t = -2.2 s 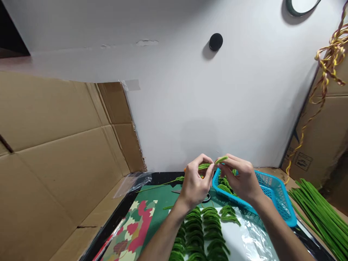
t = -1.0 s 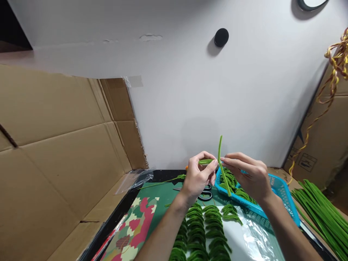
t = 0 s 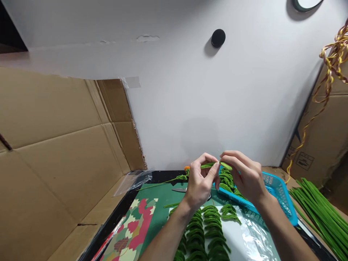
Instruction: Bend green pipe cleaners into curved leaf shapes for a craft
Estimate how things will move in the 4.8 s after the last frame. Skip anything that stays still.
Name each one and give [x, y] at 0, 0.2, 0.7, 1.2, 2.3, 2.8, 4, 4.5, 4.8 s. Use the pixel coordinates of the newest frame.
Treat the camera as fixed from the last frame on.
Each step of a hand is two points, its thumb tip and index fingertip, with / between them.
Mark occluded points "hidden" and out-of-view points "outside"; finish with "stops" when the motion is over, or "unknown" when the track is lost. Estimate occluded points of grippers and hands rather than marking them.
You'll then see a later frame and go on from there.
green pipe cleaner: [219, 164] [219, 164] [219, 160] [220, 159] [226, 161] [229, 160] [221, 160] [226, 157] [224, 159]
left hand: [223, 162]/[218, 166] [223, 164]/[218, 168] [215, 169]/[218, 174] [220, 162]/[216, 169] [217, 165]/[211, 170] [217, 159]/[212, 169] [222, 162]/[219, 165] [214, 155]/[211, 164] [214, 156]/[210, 165]
right hand: [228, 163]/[220, 163] [224, 163]/[219, 166] [218, 163]/[224, 173] [217, 165]/[227, 173] [225, 158]/[234, 171] [227, 159]/[234, 172] [223, 161]/[225, 167] [227, 157]/[232, 166] [223, 158]/[233, 168]

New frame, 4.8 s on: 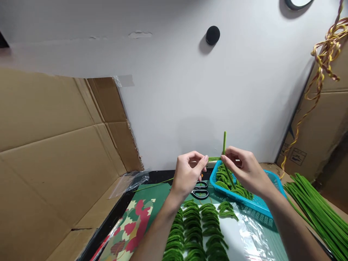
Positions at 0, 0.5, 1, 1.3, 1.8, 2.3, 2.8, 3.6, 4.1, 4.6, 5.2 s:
green pipe cleaner: [221, 157] [223, 155] [223, 154] [227, 148] [224, 150] [210, 159] [214, 156] [232, 168] [228, 161] [234, 168] [233, 162]
left hand: [210, 155]/[207, 164] [212, 160]/[211, 153] [208, 154]/[207, 146] [229, 173]/[223, 157] [220, 161]/[217, 164] [209, 156]/[209, 161] [216, 158]/[219, 161] [231, 174]/[234, 173] [232, 169]/[232, 166] [238, 175]/[239, 178] [234, 169]/[233, 178]
right hand: [220, 157]/[229, 167] [223, 151]/[231, 162] [223, 153]/[228, 163] [228, 149]/[226, 154] [226, 150]/[224, 154] [211, 171]/[208, 172] [213, 168]/[208, 168] [225, 174]/[234, 178] [226, 163]/[237, 175] [223, 160]/[238, 177] [232, 145]/[240, 169]

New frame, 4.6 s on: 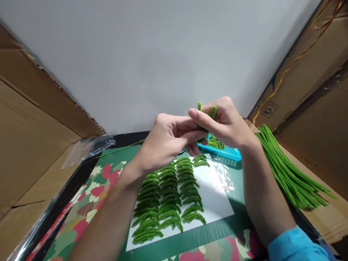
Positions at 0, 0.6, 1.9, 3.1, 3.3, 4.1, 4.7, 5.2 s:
green pipe cleaner: [206, 123] [205, 115] [178, 106] [172, 108] [172, 109] [169, 113] [170, 118] [169, 119]
left hand: [210, 133]/[210, 135] [205, 124]/[203, 136] [182, 106]/[178, 108] [178, 108]/[181, 119] [176, 105]/[179, 120] [184, 114]/[182, 117] [187, 118]/[185, 124] [187, 118]/[182, 125]
right hand: [189, 112]/[210, 135] [205, 85]/[213, 124] [192, 93]/[196, 93] [181, 112]/[181, 108] [179, 109]/[178, 104] [182, 109]/[178, 111] [183, 113]/[182, 120] [184, 115]/[184, 123]

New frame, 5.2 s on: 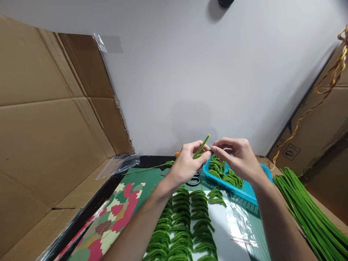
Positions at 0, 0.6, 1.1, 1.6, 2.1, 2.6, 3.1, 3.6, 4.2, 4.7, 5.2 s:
left hand: [215, 151]/[209, 155] [217, 152]/[211, 156] [216, 156]/[212, 158] [215, 153]/[211, 156] [216, 154]/[207, 157] [211, 146]/[205, 152] [210, 143]/[204, 148] [216, 150]/[211, 156] [209, 144]/[207, 151] [209, 143]/[206, 149] [212, 151]/[208, 157]
right hand: [213, 148]/[211, 154] [210, 149]/[213, 155] [210, 149]/[211, 152] [217, 148]/[210, 147] [217, 147]/[207, 140] [212, 148]/[208, 147] [209, 148]/[216, 163] [217, 146]/[212, 145] [210, 148]/[210, 153] [209, 150]/[208, 158] [216, 153]/[211, 154]

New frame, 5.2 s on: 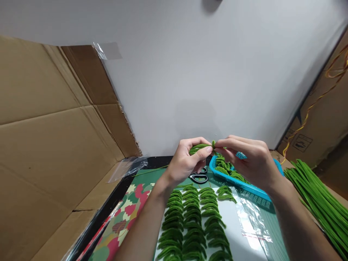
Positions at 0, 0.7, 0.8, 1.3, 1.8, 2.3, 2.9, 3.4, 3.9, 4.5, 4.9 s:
green pipe cleaner: [201, 147] [203, 151] [204, 151] [210, 150] [205, 148] [202, 146] [207, 151] [204, 147] [205, 152] [202, 146] [201, 145]
left hand: [217, 148]/[213, 154] [214, 152]/[210, 167] [214, 153]/[209, 168] [212, 151]/[208, 165] [217, 149]/[215, 159] [216, 145]/[213, 155] [220, 151]/[222, 157] [217, 145]/[217, 153] [219, 151]/[214, 164] [215, 144]/[216, 149] [214, 142]/[212, 146]
right hand: [221, 150]/[216, 151] [224, 154]/[213, 156] [224, 155]/[212, 158] [219, 154]/[211, 161] [223, 147]/[220, 151] [216, 150]/[223, 162] [219, 145]/[235, 163] [218, 143]/[217, 147] [217, 146]/[217, 150] [216, 145]/[215, 146] [222, 148]/[216, 137]

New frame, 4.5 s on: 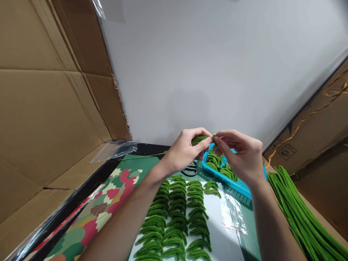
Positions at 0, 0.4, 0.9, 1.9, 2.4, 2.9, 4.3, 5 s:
green pipe cleaner: [202, 138] [201, 137] [201, 140] [201, 139] [212, 139] [224, 138] [213, 141] [219, 142]
left hand: [215, 139]/[214, 144] [215, 136]/[212, 140] [221, 141]/[213, 145] [218, 143]/[215, 147] [219, 143]/[212, 152] [221, 144]/[221, 151] [224, 141]/[217, 151] [210, 150]/[218, 155]
right hand: [216, 140]/[215, 141] [222, 143]/[218, 132] [223, 144]/[216, 139] [216, 144]/[216, 153] [216, 145]/[218, 152] [222, 143]/[233, 157] [226, 139]/[232, 152] [221, 134]/[230, 150]

